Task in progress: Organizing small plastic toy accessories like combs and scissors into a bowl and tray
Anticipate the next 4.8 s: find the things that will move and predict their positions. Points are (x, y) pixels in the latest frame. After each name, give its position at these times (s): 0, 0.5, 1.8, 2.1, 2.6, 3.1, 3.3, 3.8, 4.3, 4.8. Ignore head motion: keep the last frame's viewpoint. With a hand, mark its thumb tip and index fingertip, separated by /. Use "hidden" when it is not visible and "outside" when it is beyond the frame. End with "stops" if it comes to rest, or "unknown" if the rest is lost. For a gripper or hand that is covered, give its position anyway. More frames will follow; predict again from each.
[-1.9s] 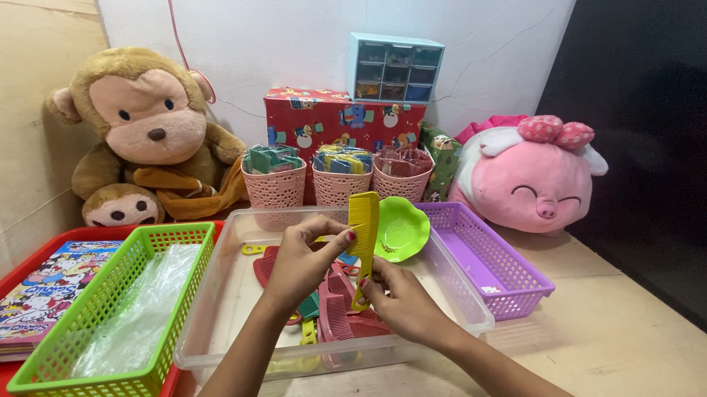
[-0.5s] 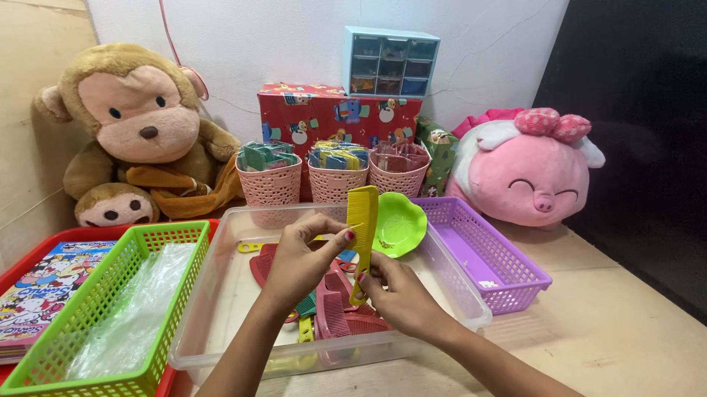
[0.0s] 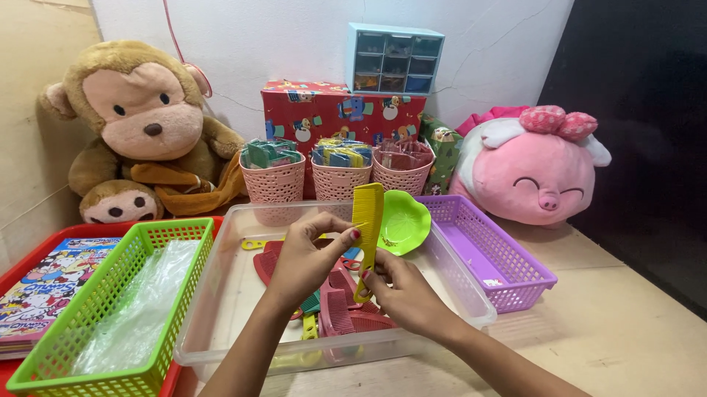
left hand: (358, 232)/(358, 235) (359, 233)/(361, 236) (359, 235)/(361, 238) (359, 236)/(360, 238) (360, 237)/(361, 241) (360, 239)/(362, 244) (361, 239)/(363, 244) (361, 240)/(363, 246) stops

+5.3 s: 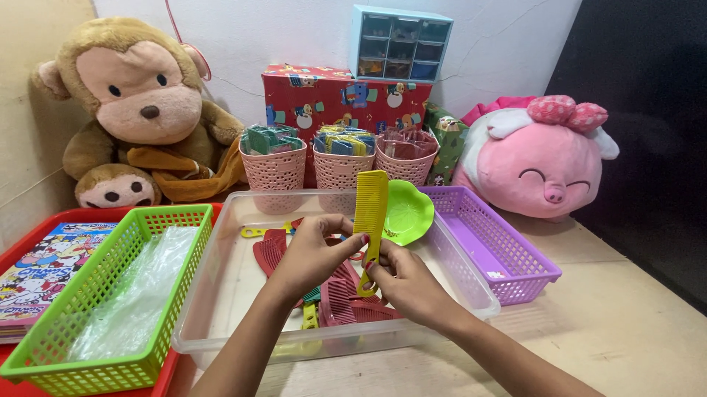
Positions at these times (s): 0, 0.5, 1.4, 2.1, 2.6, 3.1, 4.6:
yellow plastic comb: (370, 226) (347, 232) (368, 216) (339, 235) (367, 218) (225, 233) (409, 226)
left hand: (368, 236)/(369, 243) (321, 190)/(326, 187) (358, 222)/(359, 219) (312, 188)/(319, 195) (321, 243)/(314, 201) (144, 340)/(130, 309) (345, 251)/(342, 245)
right hand: (365, 261)/(358, 263) (355, 269)/(341, 264) (373, 253)/(360, 249) (347, 273)/(328, 262) (366, 256)/(351, 253) (242, 270)/(231, 258) (455, 227)/(448, 227)

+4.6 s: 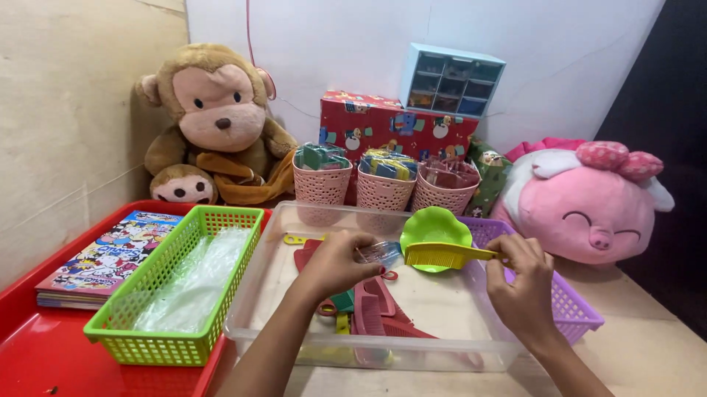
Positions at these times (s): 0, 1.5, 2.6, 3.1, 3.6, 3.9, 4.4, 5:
yellow plastic comb: (447, 255) (435, 265) (433, 289) (442, 292) (442, 294) (442, 293) (431, 271) (428, 274)
clear plastic sleeve bag: (376, 255) (380, 265) (397, 289) (397, 290) (398, 292) (397, 291) (395, 276) (401, 278)
small pink paper label: hidden hidden hidden hidden hidden hidden (486, 244) (454, 274)
left hand: (382, 271)/(380, 265) (390, 285)/(391, 262) (408, 309)/(410, 276) (411, 310)/(411, 278) (409, 310)/(411, 285) (409, 309)/(410, 285) (412, 294)/(403, 263) (419, 294)/(415, 260)
right hand: (494, 261)/(486, 261) (476, 269)/(473, 271) (472, 265)/(466, 258) (513, 303)/(496, 295) (513, 310)/(511, 307) (508, 293)/(506, 292) (495, 252)/(499, 241) (456, 271)/(457, 262)

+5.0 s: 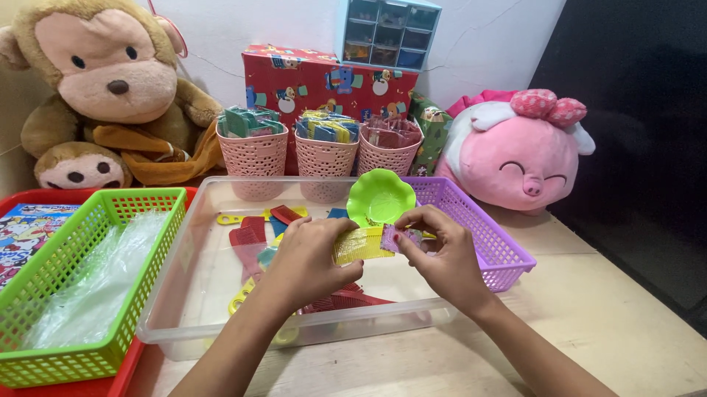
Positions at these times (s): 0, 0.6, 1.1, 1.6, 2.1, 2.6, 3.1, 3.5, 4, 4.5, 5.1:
yellow plastic comb: (370, 241) (367, 232) (370, 225) (387, 223) (388, 218) (380, 223) (358, 239) (349, 255) (364, 238) (329, 208) (326, 231)
clear plastic sleeve bag: (342, 248) (343, 241) (345, 237) (348, 235) (346, 235) (345, 240) (358, 239) (362, 250) (364, 238) (329, 201) (328, 217)
small pink paper label: (395, 238) (385, 235) (380, 233) (363, 233) (356, 233) (350, 241) hidden hidden hidden (326, 232) (325, 246)
left hand: (362, 263)/(356, 228) (359, 256)/(354, 219) (359, 252)/(358, 215) (360, 250)/(360, 218) (360, 250)/(355, 215) (364, 258)/(351, 212) (364, 255)/(362, 230) (379, 268)/(375, 229) (354, 239)/(360, 229) (317, 192)/(312, 188) (321, 194)/(327, 185)
right hand: (397, 235)/(398, 226) (400, 232)/(394, 218) (397, 236)/(400, 221) (390, 244)/(381, 220) (435, 205)/(422, 194) (426, 207)/(428, 198) (398, 234)/(382, 223) (381, 260)/(366, 250) (397, 237)/(400, 193) (384, 227)/(384, 184) (340, 191)/(334, 182)

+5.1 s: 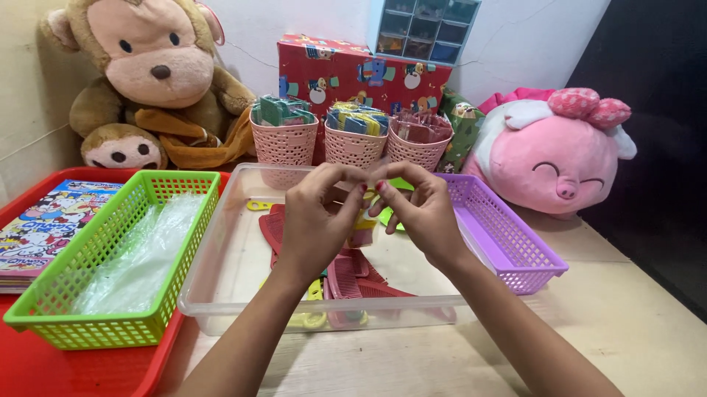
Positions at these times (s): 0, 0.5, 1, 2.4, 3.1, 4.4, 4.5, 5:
yellow plastic comb: (362, 223) hidden hidden (329, 260) hidden (276, 238) (261, 268) (289, 270)
clear plastic sleeve bag: (365, 210) (373, 194) (380, 198) (338, 250) (378, 199) (276, 238) (261, 268) (289, 270)
left hand: (360, 186)/(367, 177) (363, 192)/(368, 188) (375, 200)/(376, 195) (388, 212)/(388, 196) (369, 205)/(378, 219) (376, 231)/(377, 233) (375, 232)/(371, 236) (366, 217)/(365, 230)
right hand: (377, 184)/(371, 175) (385, 191)/(383, 189) (379, 195)/(383, 194) (388, 199)/(386, 201) (386, 197)/(398, 160) (388, 230)/(410, 234) (380, 227)/(400, 238) (372, 214)/(360, 214)

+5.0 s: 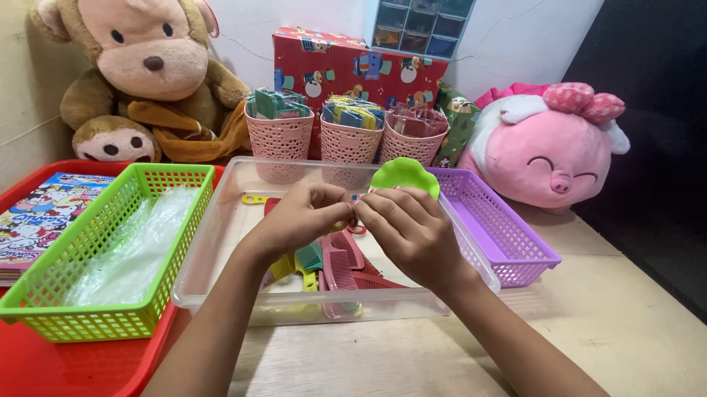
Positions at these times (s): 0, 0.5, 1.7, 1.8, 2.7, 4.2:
yellow plastic comb: (285, 265) hidden (342, 214) (343, 213) (345, 214) (354, 217)
clear plastic sleeve bag: (285, 265) (372, 209) (361, 202) (362, 201) (367, 200) (385, 210)
left hand: (362, 211)/(361, 225) (373, 218)/(376, 219) (363, 205)/(363, 210) (363, 204)/(363, 210) (365, 206)/(365, 211) (376, 213)/(382, 212)
right hand: (368, 208)/(357, 208) (376, 208)/(387, 216) (386, 202)/(389, 198) (384, 205)/(390, 196) (395, 197)/(393, 189) (385, 221)/(382, 205)

